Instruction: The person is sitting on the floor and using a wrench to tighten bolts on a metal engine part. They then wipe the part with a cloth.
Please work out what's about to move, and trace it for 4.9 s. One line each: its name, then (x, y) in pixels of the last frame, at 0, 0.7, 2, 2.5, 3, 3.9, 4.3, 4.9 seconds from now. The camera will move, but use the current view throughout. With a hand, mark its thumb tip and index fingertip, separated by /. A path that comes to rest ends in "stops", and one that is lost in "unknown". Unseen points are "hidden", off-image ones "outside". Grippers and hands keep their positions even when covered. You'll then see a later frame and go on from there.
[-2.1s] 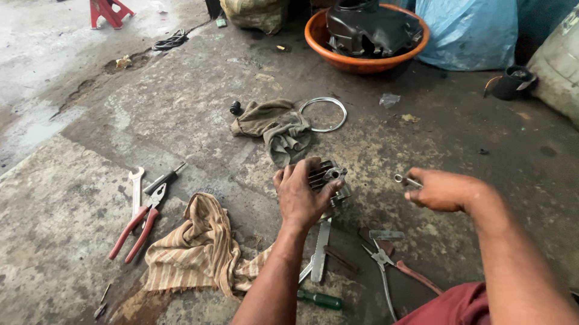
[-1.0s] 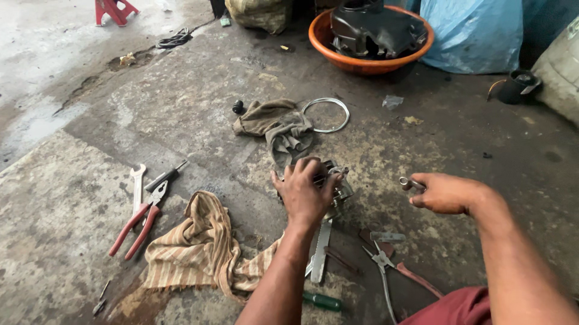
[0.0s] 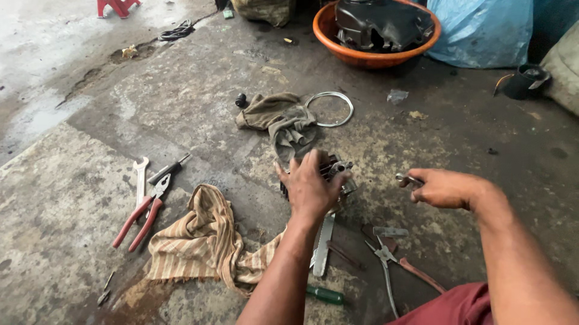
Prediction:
long silver ring wrench: (412, 181) (430, 196) (386, 167) (349, 185) (382, 195) (376, 177) (379, 185) (427, 194)
left hand: (349, 175)/(327, 165) (339, 174)/(327, 159) (340, 202)/(323, 151) (340, 199)/(329, 158) (340, 200)/(318, 146) (346, 205)/(320, 165) (345, 209)/(319, 166) (343, 215)/(327, 169)
right hand: (416, 200)/(403, 187) (409, 193)/(408, 194) (352, 168)/(358, 166) (351, 181)/(354, 189) (357, 179)/(360, 186) (370, 177)/(367, 173) (374, 185)/(372, 183) (403, 180)/(414, 183)

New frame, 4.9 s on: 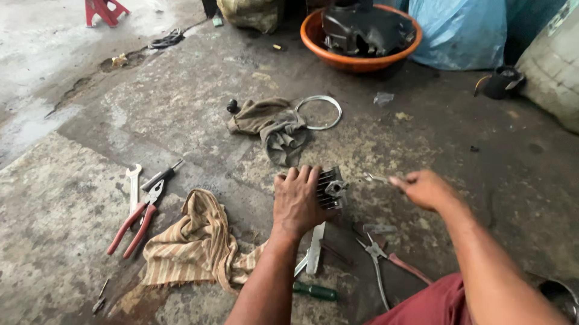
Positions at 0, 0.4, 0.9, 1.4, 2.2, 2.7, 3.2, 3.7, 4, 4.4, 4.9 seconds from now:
long silver ring wrench: (398, 183) (400, 228) (401, 237) stops
small flat metal scraper blade: (380, 228) (380, 228) (373, 207) (367, 187) (354, 187) (356, 187) (355, 187) (357, 187) (354, 189) (361, 191) (354, 185)
right hand: (392, 178)/(403, 181) (384, 241)/(382, 222) (383, 232)/(381, 219) (371, 186)/(374, 176) (361, 194)/(356, 188) (358, 192)/(355, 188) (364, 189)/(360, 183) (357, 193)/(353, 183) (364, 195)/(361, 189) (374, 188)/(370, 184) (369, 189)/(356, 179)

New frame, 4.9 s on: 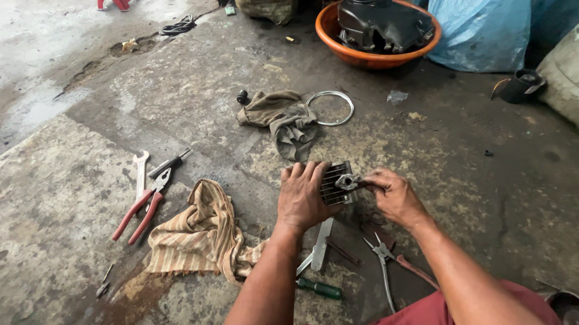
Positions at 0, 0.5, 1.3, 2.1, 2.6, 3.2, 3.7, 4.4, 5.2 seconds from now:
right hand: (377, 188)/(365, 178) (366, 196)/(361, 190) (368, 193)/(363, 188) (367, 197)/(360, 192) (371, 192)/(364, 184) (373, 192)/(365, 183) (373, 193)/(360, 185) stops

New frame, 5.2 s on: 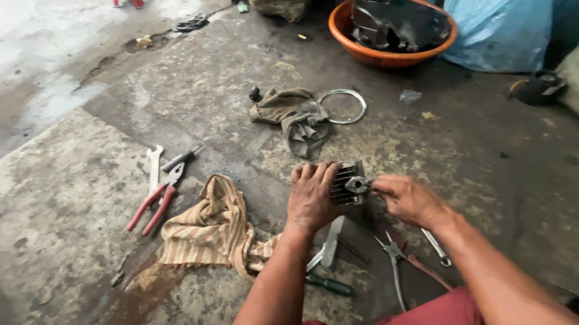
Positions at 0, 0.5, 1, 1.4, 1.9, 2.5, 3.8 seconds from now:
finned engine cylinder block: (345, 183) (334, 184) (332, 185) (338, 177) (339, 169) (341, 170) (345, 188)
small flat metal scraper blade: (373, 187) (395, 172) (376, 160) (379, 163) (387, 149) (386, 145) (393, 187)
left hand: (348, 208)/(338, 164) (330, 177)/(321, 151) (321, 192)/(299, 169) (318, 200)/(309, 156) (329, 166)/(312, 140) (302, 159)/(303, 165) (357, 222)/(330, 177)
right hand: (382, 196)/(370, 189) (398, 177)/(391, 182) (378, 165)/(366, 170) (379, 171)/(371, 171) (392, 156)/(379, 152) (387, 157)/(377, 162) (391, 184)/(393, 178)

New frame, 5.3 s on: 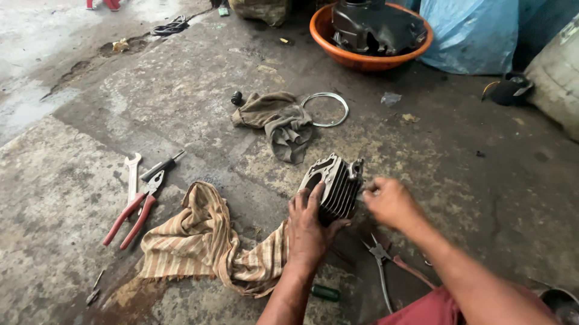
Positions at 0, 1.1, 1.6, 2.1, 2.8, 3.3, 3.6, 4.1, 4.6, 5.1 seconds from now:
finned engine cylinder block: (333, 188) (318, 187) (309, 201) (320, 204) (309, 219) (305, 222) (305, 221) (312, 222) (307, 216) (307, 217)
small flat metal scraper blade: (371, 189) (373, 214) (373, 214) (373, 214) hidden hidden hidden hidden hidden hidden
dark brown sandpaper strip: (344, 257) (340, 235) (369, 174) (356, 175) (318, 195) (300, 206) (301, 203) (322, 202) (321, 195) (310, 198)
left hand: (346, 223)/(319, 181) (316, 196)/(297, 193) (273, 183)/(281, 185) (294, 180)/(298, 190) (285, 180)/(294, 188) (285, 181)/(300, 191) (284, 180)/(295, 188) (286, 181)/(297, 189) (282, 177)/(300, 189) (282, 178)/(298, 187)
right hand: (364, 192)/(369, 189) (347, 247)/(350, 240) (366, 183)/(361, 178) (358, 181)/(351, 177) (340, 205)/(327, 197) (334, 213)/(313, 211) (330, 210)/(318, 205) (339, 208)/(325, 200) (345, 196)/(329, 193) (338, 201)/(320, 195)

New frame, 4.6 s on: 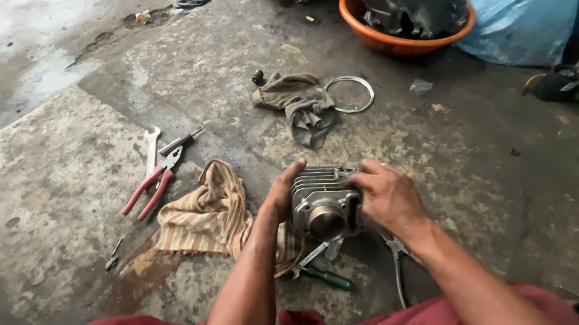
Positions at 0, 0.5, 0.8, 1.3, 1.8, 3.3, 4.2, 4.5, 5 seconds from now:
dark brown sandpaper strip: (348, 181) (336, 184) (352, 180) (357, 183) (343, 184) (345, 180) (353, 187) (352, 186) (333, 190)
left hand: (301, 161)/(319, 175) (302, 162)/(317, 173) (301, 162)/(318, 176) (313, 164)/(304, 166) (318, 175)/(313, 172) (315, 169)/(312, 165) (316, 169)/(310, 163) (319, 169)/(316, 167) (321, 172)/(316, 165)
right hand: (368, 184)/(351, 181) (360, 189)/(342, 182) (374, 189)/(361, 180) (366, 189)/(352, 183) (357, 193)/(343, 189) (355, 187)/(346, 176) (356, 189)/(342, 183) (357, 191)/(343, 185) (356, 192)/(347, 189)

